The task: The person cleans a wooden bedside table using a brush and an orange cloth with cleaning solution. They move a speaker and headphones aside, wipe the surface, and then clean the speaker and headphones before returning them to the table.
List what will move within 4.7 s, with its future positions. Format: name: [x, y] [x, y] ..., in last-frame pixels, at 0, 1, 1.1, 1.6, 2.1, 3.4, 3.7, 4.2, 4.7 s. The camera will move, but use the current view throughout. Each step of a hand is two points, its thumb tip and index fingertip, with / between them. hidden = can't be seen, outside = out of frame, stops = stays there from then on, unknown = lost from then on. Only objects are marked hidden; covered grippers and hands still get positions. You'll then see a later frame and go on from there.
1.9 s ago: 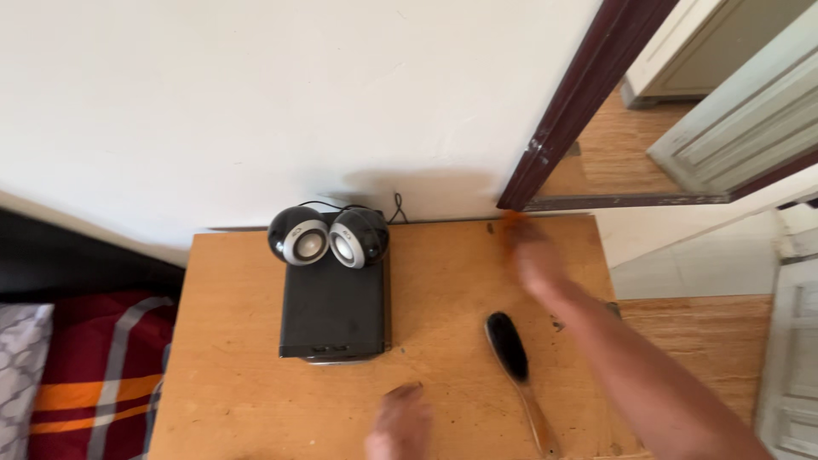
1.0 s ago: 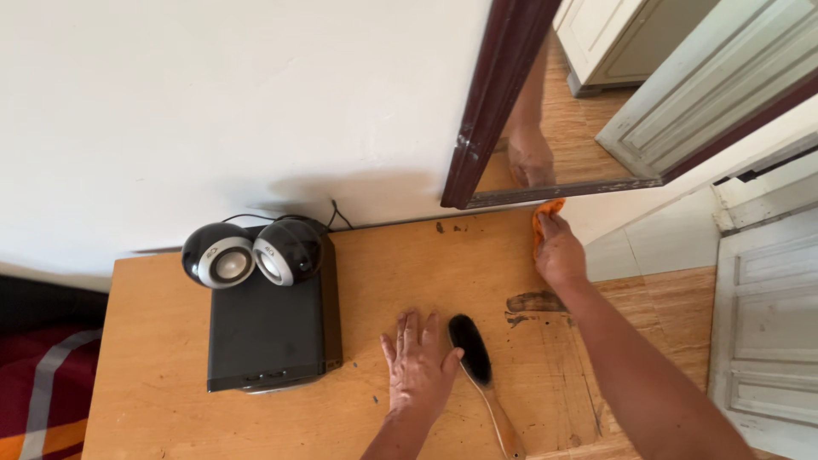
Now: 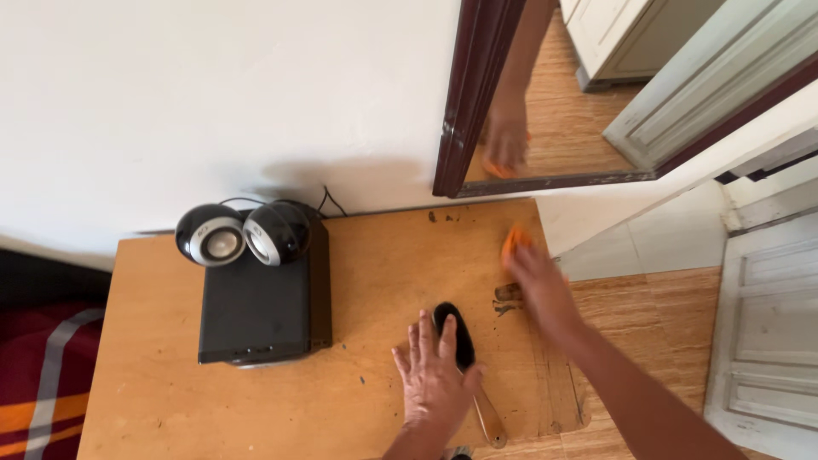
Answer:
orange cloth: [515, 244] [407, 280] [403, 353] [354, 271] [355, 226] [527, 262] [460, 352] [343, 354] [274, 379]
wooden brush with black bristles: [467, 367] [355, 362] [350, 364] [349, 365] [354, 364] [338, 366] [343, 372] [312, 423] outside
left hand: [478, 366]/[445, 317] [353, 393]/[326, 350] [348, 396]/[319, 354] [341, 401]/[314, 358] [346, 401]/[320, 359] [342, 396]/[313, 359] [342, 402]/[316, 360] outside/[281, 415] outside/[239, 459]
right hand: [526, 275]/[505, 250] [420, 322]/[409, 296] [421, 382]/[400, 357] [377, 307]/[364, 277] [381, 261]/[359, 239] [527, 301]/[525, 268] [464, 398]/[450, 360] [366, 397]/[340, 370] [301, 418]/[287, 400]

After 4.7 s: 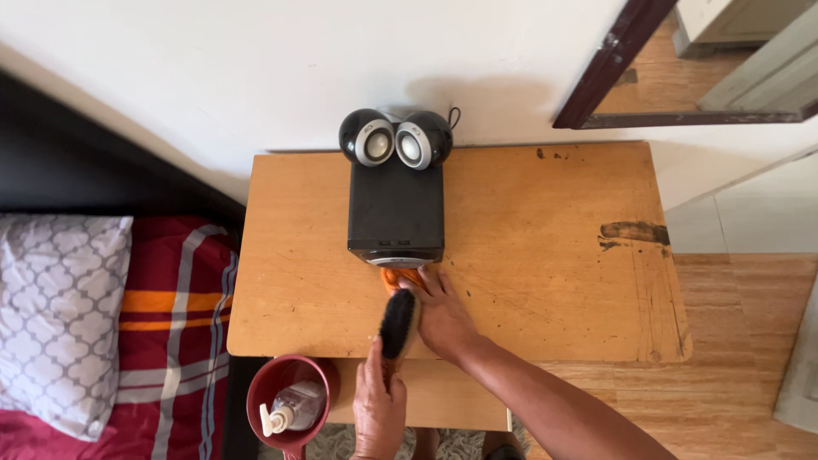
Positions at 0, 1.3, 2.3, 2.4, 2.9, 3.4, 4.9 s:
orange cloth: [403, 277] [554, 302] [608, 238] [550, 245] [661, 287] [641, 156] [679, 354]
wooden brush with black bristles: [392, 350] [435, 295] [448, 293] [454, 291] [488, 271] [484, 277] [484, 277]
left hand: [393, 379]/[374, 337] [433, 319]/[423, 279] [442, 317]/[431, 272] [448, 314]/[438, 270] [495, 301]/[488, 260] [572, 314]/[569, 274] [575, 304]/[571, 268]
right hand: [426, 312]/[412, 297] [564, 344]/[555, 314] [581, 281]/[585, 249] [550, 297]/[546, 263] [643, 321]/[655, 288] [642, 165]/[648, 145] [682, 329]/[682, 317]

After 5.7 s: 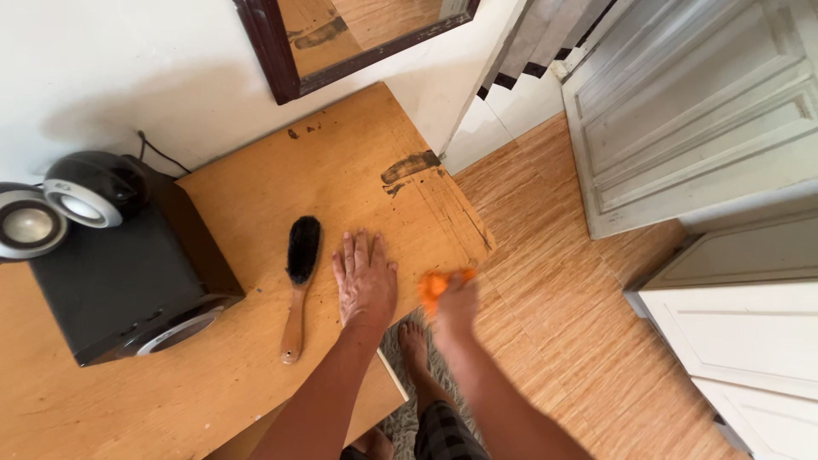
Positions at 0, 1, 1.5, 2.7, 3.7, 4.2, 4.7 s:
orange cloth: [437, 289] [326, 163] [216, 164] [246, 167] [345, 286] [297, 339] [347, 301]
wooden brush with black bristles: [299, 284] [299, 284] [299, 284] [301, 286] [257, 353] [245, 363] [251, 352]
left hand: [392, 265]/[375, 234] [352, 307]/[347, 280] [365, 306]/[357, 281] [299, 334]/[279, 308] [268, 401]/[246, 375] [257, 410]/[237, 385] [256, 400]/[245, 371]
right hand: [455, 275]/[447, 277] [359, 188]/[349, 180] [257, 183]/[225, 165] [215, 192]/[187, 189] [373, 291]/[352, 281] [336, 352]/[303, 343] [364, 337]/[350, 315]

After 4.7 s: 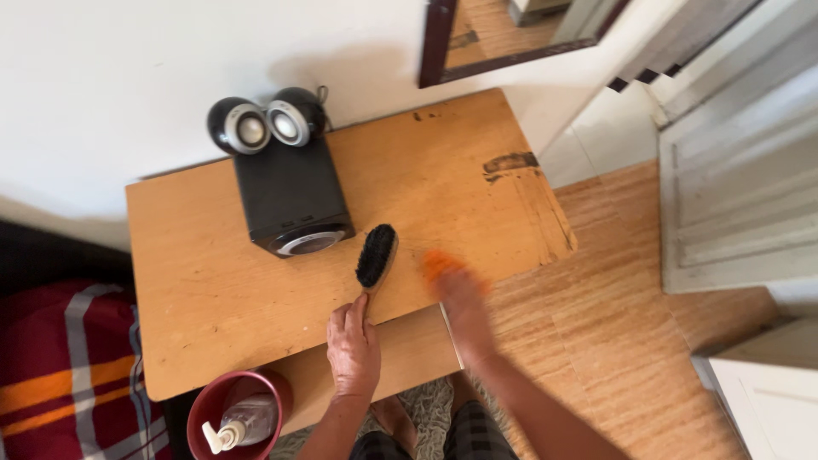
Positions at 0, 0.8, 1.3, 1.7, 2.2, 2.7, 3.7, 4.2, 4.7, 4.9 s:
orange cloth: [441, 267] [420, 305] [551, 267] [501, 302] [476, 243] [523, 217] [434, 238] [406, 215] [236, 206] [234, 199]
wooden brush with black bristles: [368, 282] [377, 284] [384, 272] [393, 252] [460, 222] [484, 228] [276, 311] [210, 282] [164, 273] [164, 273]
left hand: [365, 322]/[361, 296] [370, 320]/[370, 293] [376, 307]/[378, 281] [384, 288]/[385, 264] [456, 262]/[455, 235] [450, 265]/[440, 255] [314, 345]/[283, 333] [246, 304]/[227, 298] [262, 226]/[275, 224] [251, 242]/[253, 232]
right hand: [451, 301]/[441, 280] [426, 315]/[434, 302] [568, 261]/[574, 253] [513, 301]/[511, 286] [482, 242]/[474, 230] [528, 203]/[523, 195] [440, 224]/[424, 218] [415, 199]/[403, 191] [265, 223]/[240, 208] [260, 216]/[232, 197]

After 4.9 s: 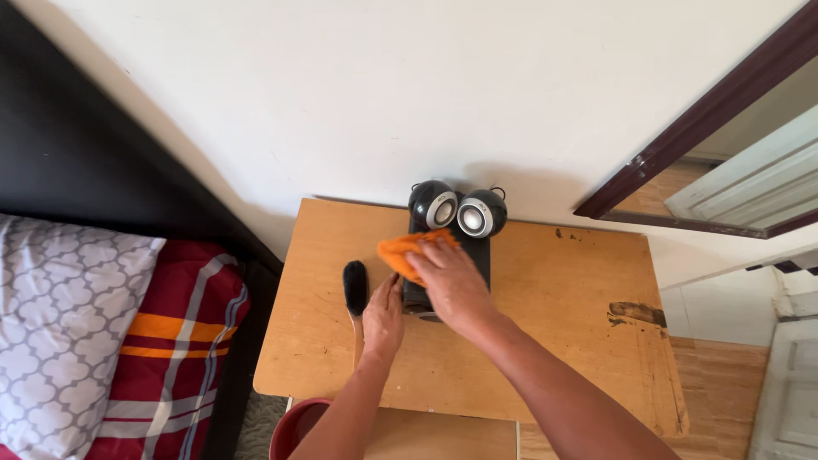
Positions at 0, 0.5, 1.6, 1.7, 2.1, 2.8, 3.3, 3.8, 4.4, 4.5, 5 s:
orange cloth: [412, 252] [443, 250] [433, 228] [444, 216] [435, 219] [415, 224] [474, 298] [505, 300] [475, 230] [470, 218] [491, 255]
round black and silver speaker: [433, 204] [433, 204] [409, 175] [405, 173] [397, 172] [404, 187] [443, 196] [473, 189] stops
round black and silver speaker: [481, 213] [481, 213] [481, 213] [481, 213] [481, 213] [481, 213] [481, 213] [481, 213] [480, 181] [475, 179] [494, 197]
left hand: [395, 284]/[394, 272] [398, 265]/[406, 263] [406, 165]/[399, 153] [401, 164]/[393, 153] [395, 168]/[389, 155] [397, 188]/[396, 172] [445, 214]/[436, 175] [468, 222]/[455, 168] [497, 180]/[469, 156] [491, 175]/[461, 154] [511, 211]/[480, 181]
right hand: [426, 274]/[411, 250] [430, 271]/[415, 251] [422, 248]/[415, 218] [419, 225]/[416, 199] [421, 243]/[416, 214] [434, 190]/[419, 175] [496, 271]/[480, 256] [530, 279]/[514, 262] [485, 266]/[473, 236] [482, 243]/[469, 217] [496, 284]/[490, 250]

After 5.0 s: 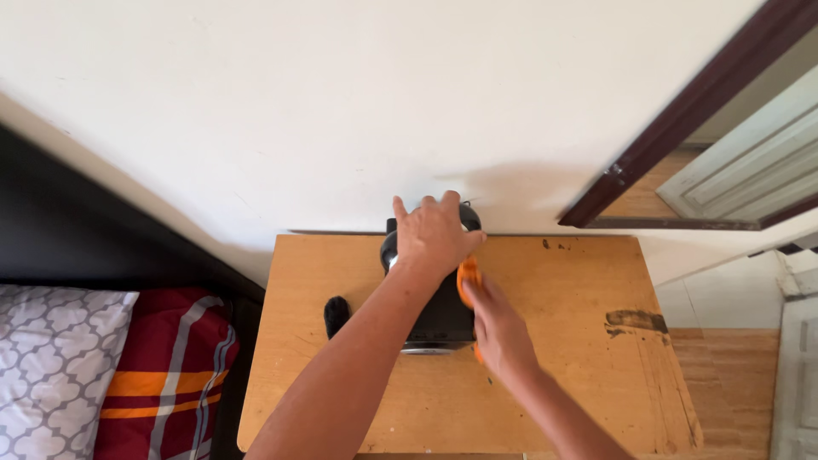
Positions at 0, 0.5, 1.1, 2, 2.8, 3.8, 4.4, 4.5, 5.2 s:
orange cloth: [469, 284] [499, 314] [471, 316] [624, 307] [647, 308] [637, 307] [661, 326] [658, 317] [519, 404]
black box subwoofer: [440, 309] [440, 309] [430, 293] [591, 300] [607, 305] [590, 306] stops
round black and silver speaker: [391, 253] [391, 253] [415, 251] [604, 253] [612, 257] [590, 262] stops
round black and silver speaker: [463, 224] [469, 239] [453, 245] [621, 258] [642, 260] [634, 261] [645, 260] stops
left hand: [482, 238]/[447, 208] [494, 252]/[452, 220] [372, 241]/[382, 230] [548, 247]/[538, 237] [572, 250]/[557, 241] [561, 255]/[551, 243] [549, 303]/[533, 291] [554, 318]/[534, 299] [419, 345]/[409, 329]
right hand: [478, 314]/[467, 280] [518, 288]/[506, 271] [484, 251]/[464, 256] [646, 265]/[611, 266] [664, 266]/[627, 270] [658, 266]/[620, 269] [665, 321]/[658, 298] [642, 344]/[643, 317] [505, 436]/[494, 408]

